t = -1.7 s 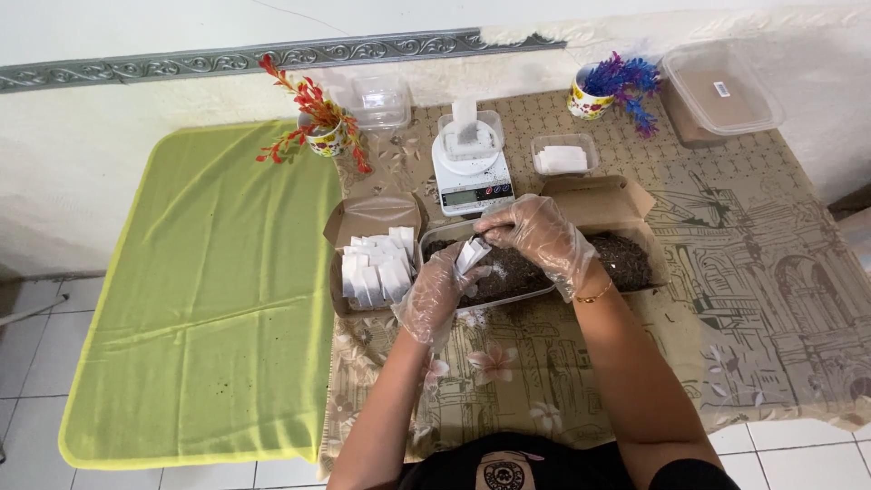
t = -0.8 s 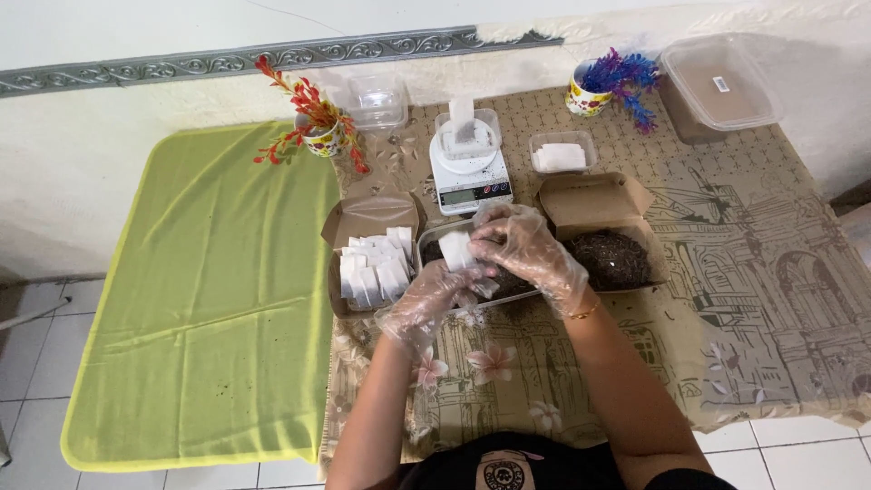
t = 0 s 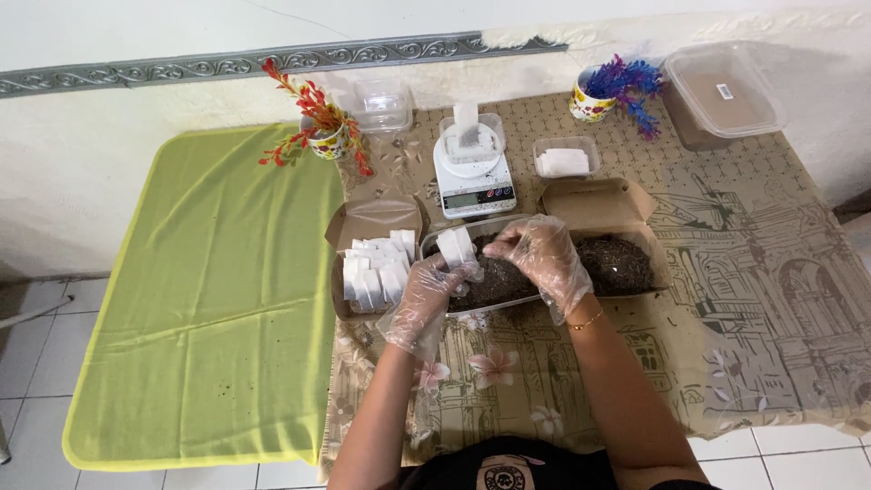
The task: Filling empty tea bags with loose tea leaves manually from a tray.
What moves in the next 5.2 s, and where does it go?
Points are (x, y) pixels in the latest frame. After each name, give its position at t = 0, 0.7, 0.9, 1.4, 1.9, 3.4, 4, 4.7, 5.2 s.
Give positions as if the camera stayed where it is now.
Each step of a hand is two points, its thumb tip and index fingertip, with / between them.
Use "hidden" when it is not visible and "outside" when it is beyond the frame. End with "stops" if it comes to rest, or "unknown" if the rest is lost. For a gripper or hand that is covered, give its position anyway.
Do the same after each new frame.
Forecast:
left hand: (470, 266)/(468, 260) (477, 280)/(473, 277) (478, 278)/(474, 275) (474, 258)/(452, 238) (471, 253)/(453, 243) (479, 277)/(466, 260) (485, 276)/(474, 260) (484, 290)/(483, 266) (501, 276)/(489, 251)
right hand: (484, 244)/(499, 246) (468, 252)/(473, 246) (463, 253)/(469, 244) (477, 239)/(482, 236) (467, 242)/(474, 239) (470, 242)/(478, 241) (468, 244)/(479, 226) (471, 241)/(482, 223) (470, 257)/(475, 237)

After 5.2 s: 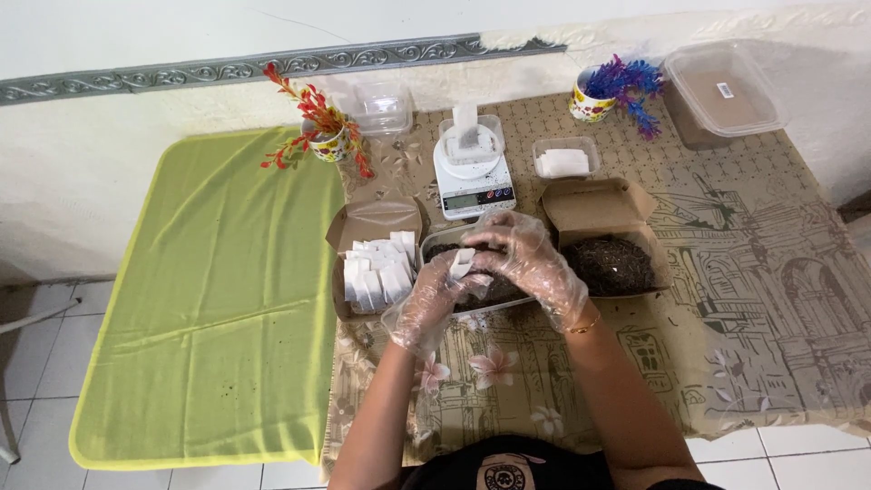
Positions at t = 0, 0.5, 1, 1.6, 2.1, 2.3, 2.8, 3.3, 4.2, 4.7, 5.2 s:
white tea bag: (461, 263) (434, 252) (439, 252) (466, 261) (463, 259) (451, 253) (468, 257) (467, 259) (464, 263) (482, 281) (483, 286)
small metal spoon: hidden (474, 267) (478, 258) (483, 242) (484, 238) hidden hidden hidden hidden (500, 270) hidden
left hand: (498, 276)/(486, 252) (450, 252)/(449, 243) (475, 260)/(458, 246) (491, 269)/(479, 258) (496, 272)/(477, 257) (483, 266)/(477, 255) (503, 278)/(489, 259) (499, 276)/(476, 268) (482, 268)/(481, 258) (476, 286)/(481, 277) (471, 280)/(485, 268)
right hand: (467, 257)/(471, 238) (489, 265)/(481, 263) (473, 276)/(470, 276) (480, 251)/(478, 241) (480, 241)/(479, 232) (491, 252)/(497, 251) (466, 248)/(467, 239) (469, 249)/(470, 240) (491, 256)/(497, 255) (497, 270)/(504, 265) (463, 147)/(468, 145)

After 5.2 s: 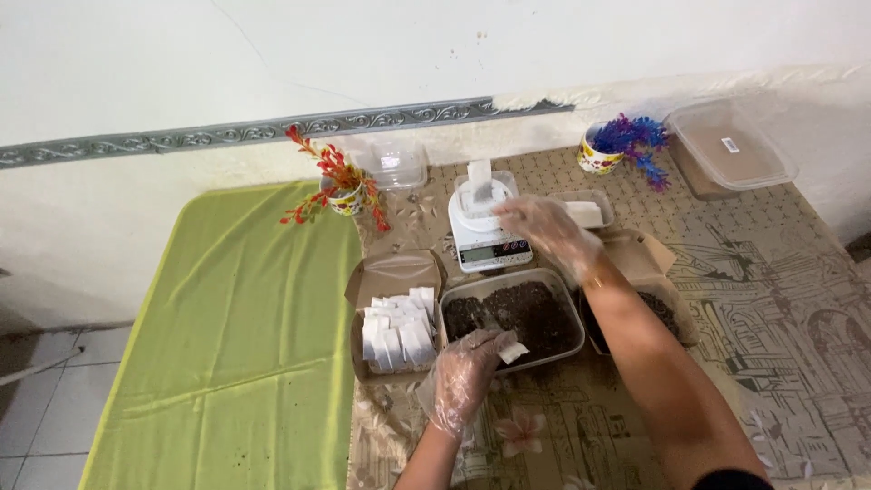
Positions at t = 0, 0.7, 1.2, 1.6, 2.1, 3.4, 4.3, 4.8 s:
white tea bag: (512, 351) (508, 350) (507, 350) (499, 355) hidden (483, 192) stops
white tea bag: (480, 181) (474, 178) (480, 172) (376, 331) (373, 362) stops
left hand: (499, 344)/(514, 333) (491, 348)/(508, 333) (492, 346)/(507, 331) (493, 336)/(500, 324) (482, 336)/(476, 326) (493, 331)/(499, 319) (492, 335)/(497, 327) (498, 338)/(498, 335)
right hand: (487, 213)/(499, 217) (476, 196)/(485, 202) (492, 192)/(479, 192) (383, 343)/(379, 346) (446, 332)/(418, 320) (494, 182)/(493, 178) (486, 207)/(501, 201) (513, 253)/(514, 259)

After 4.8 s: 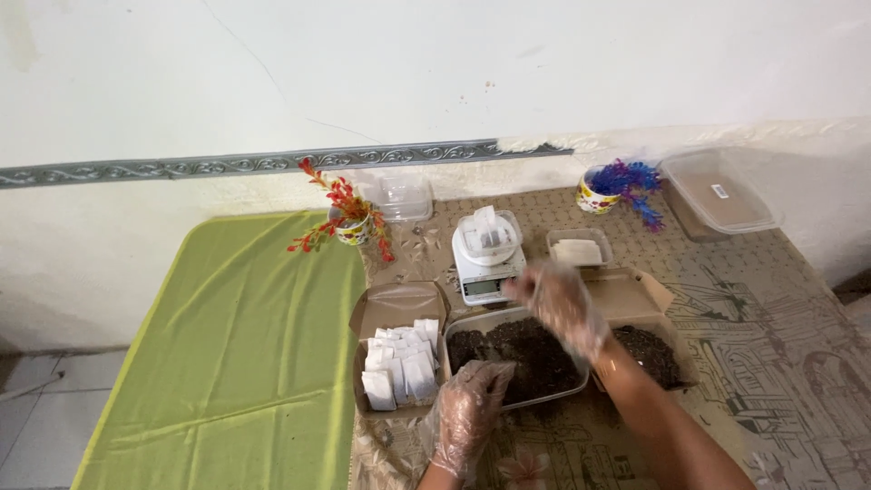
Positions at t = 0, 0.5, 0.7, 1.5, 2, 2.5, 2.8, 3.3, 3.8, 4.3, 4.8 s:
bunch of empty white tea bags: (577, 252) (577, 252) (577, 252) (577, 252) (570, 257) (586, 249) (595, 279) (535, 361) (531, 356) stops
left hand: (507, 371)/(507, 367) (487, 378)/(505, 365) (491, 377)/(510, 351) (525, 384)/(517, 377) (524, 383)/(518, 376) (527, 390)/(520, 380) (521, 402)/(518, 388) (507, 386)/(512, 376) (512, 399)/(511, 379) (520, 402)/(514, 375) (513, 396)/(511, 377)
right hand: (522, 287)/(523, 293) (538, 376)/(541, 362) (524, 375)/(537, 375) (578, 236)/(592, 249) (571, 240)/(596, 247) (629, 285)/(603, 254) (617, 284)/(597, 256) (550, 380)/(542, 338) (541, 370)/(537, 334) (540, 375)/(536, 341) (538, 376)/(533, 341)

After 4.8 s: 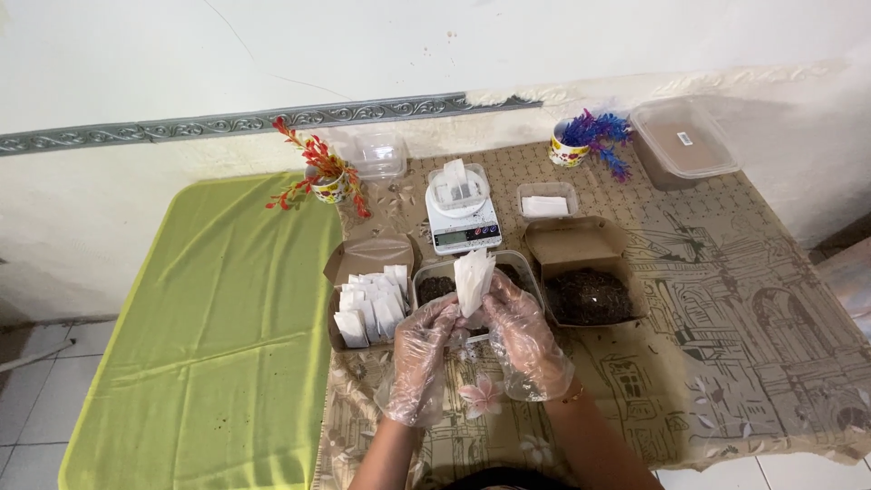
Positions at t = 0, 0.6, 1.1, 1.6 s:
bunch of empty white tea bags: (474, 280) (464, 289) (471, 301) (474, 299)
left hand: (455, 311)/(455, 297) (467, 304)/(460, 295) (461, 287)/(454, 280) (455, 284)/(457, 284)
right hand: (481, 296)/(479, 266) (474, 297)/(468, 268) (465, 290)/(475, 270) (462, 281)/(467, 277)

